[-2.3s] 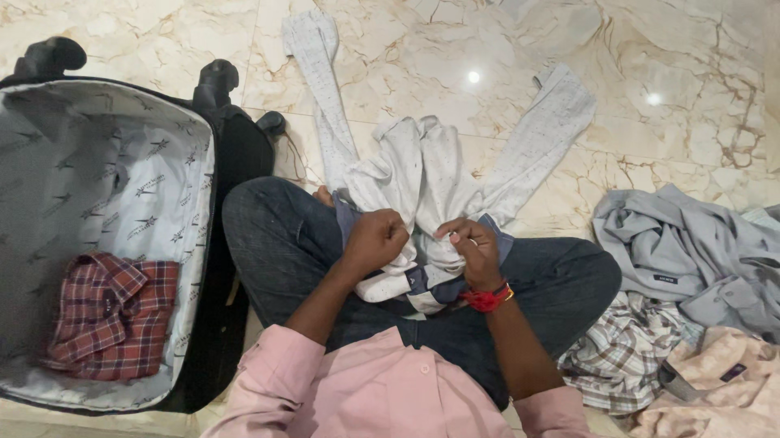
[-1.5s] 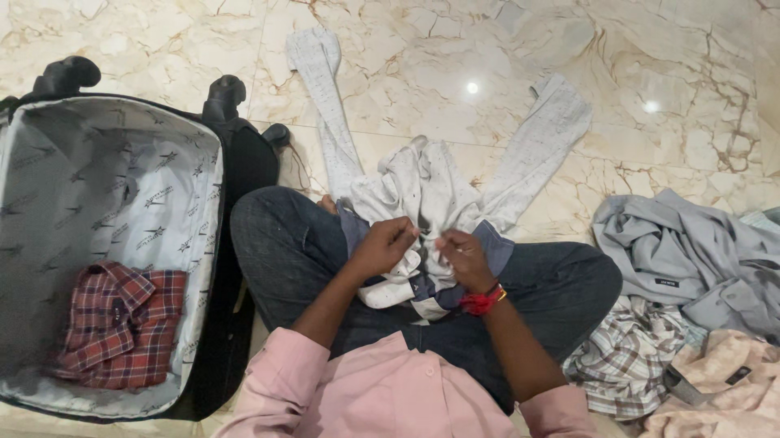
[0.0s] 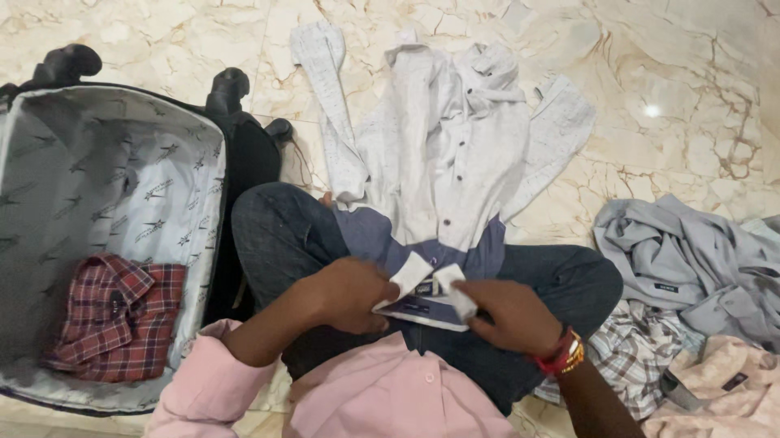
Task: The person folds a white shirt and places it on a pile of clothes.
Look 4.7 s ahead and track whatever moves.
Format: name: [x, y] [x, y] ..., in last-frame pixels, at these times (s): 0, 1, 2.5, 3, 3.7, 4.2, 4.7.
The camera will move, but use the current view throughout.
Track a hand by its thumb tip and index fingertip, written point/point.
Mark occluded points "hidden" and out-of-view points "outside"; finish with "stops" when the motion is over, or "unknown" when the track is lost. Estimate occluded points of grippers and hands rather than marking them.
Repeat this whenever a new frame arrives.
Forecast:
left hand: [386, 308]/[393, 285] [409, 241]/[406, 230] [430, 209]/[422, 211] [429, 203]/[420, 214] [433, 209]/[432, 210] [433, 210]/[433, 208] [433, 216]/[433, 214]
right hand: [472, 314]/[458, 282] [435, 237]/[435, 235] [450, 228]/[444, 219] [444, 216]/[438, 209] [442, 211]/[445, 207] [442, 215]/[440, 210] [440, 220]/[439, 212]

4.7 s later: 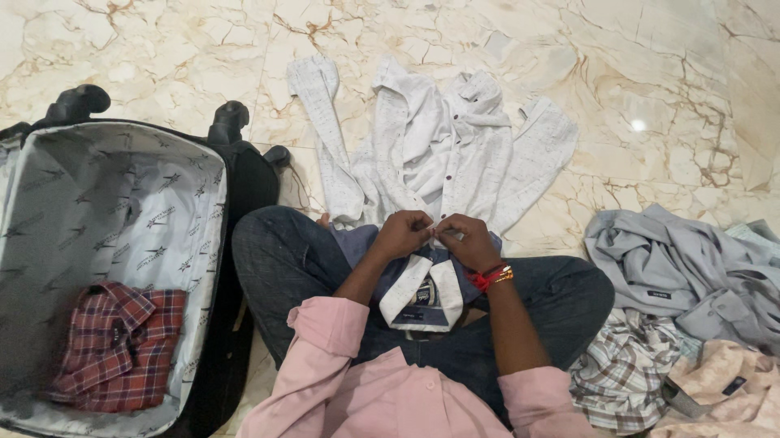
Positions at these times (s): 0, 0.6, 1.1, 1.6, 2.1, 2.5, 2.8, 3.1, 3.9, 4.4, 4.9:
left hand: [432, 231]/[431, 229] [431, 239]/[432, 233] [426, 227]/[431, 229] [421, 232]/[418, 237] [423, 225]/[415, 227] [420, 213]/[411, 214] [421, 210]/[418, 214] [422, 203]/[427, 200] [427, 210]/[424, 218] [427, 215]/[416, 217] [433, 219]/[426, 216]
right hand: [438, 235]/[437, 227] [434, 238]/[436, 232] [436, 234]/[436, 228] [433, 239]/[433, 234] [428, 252]/[425, 246] [445, 228]/[441, 220] [440, 236]/[440, 231] [442, 235]/[445, 231] [447, 224]/[448, 222] [440, 222]/[439, 220] [439, 221]/[438, 219]

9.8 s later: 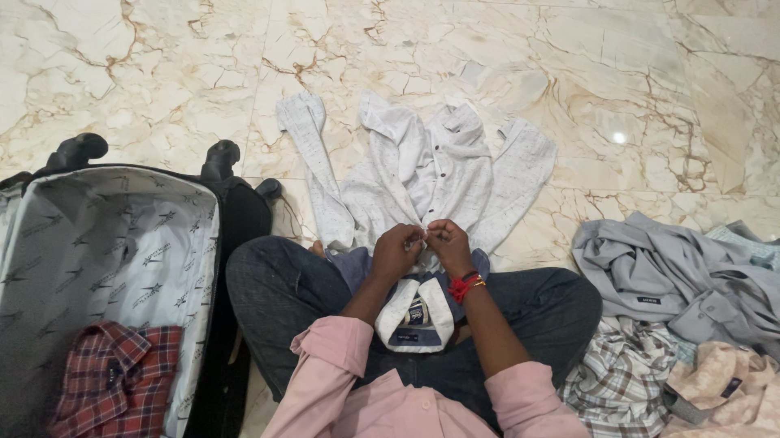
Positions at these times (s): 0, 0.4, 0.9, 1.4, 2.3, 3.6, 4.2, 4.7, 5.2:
white shirt with blue shoulders: [424, 211] [425, 211] [426, 209] [427, 207] [427, 209] [429, 218] [419, 217] [421, 212] [427, 66]
left hand: [420, 243]/[421, 233] [420, 242]/[421, 231] [421, 238]/[421, 228] [421, 233]/[421, 225] [419, 231]/[419, 227] [371, 207]/[392, 183] [320, 309]/[317, 302] [295, 148]/[285, 147] unknown
right hand: [426, 235]/[430, 228] [427, 233]/[430, 229] [427, 232]/[430, 228] [428, 230]/[432, 225] [427, 233]/[430, 229] [494, 277]/[469, 247] [531, 314]/[522, 297] [551, 163]/[553, 166] [584, 59]/[585, 60]

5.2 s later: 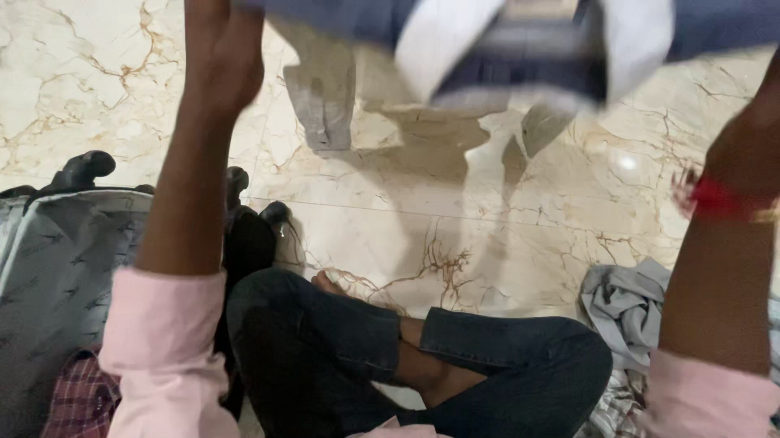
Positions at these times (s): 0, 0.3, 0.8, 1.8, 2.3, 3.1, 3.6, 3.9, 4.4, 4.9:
white shirt with blue shoulders: [445, 85] [457, 125] [440, 201] [431, 222] [431, 225] stops
right hand: [615, 87]/[615, 88] [569, 224]/[573, 218] [558, 309]/[553, 295] [436, 241]/[435, 232] [431, 245]/[434, 241] [432, 248]/[431, 247] [433, 248]/[430, 245] [435, 243]/[433, 239] stops

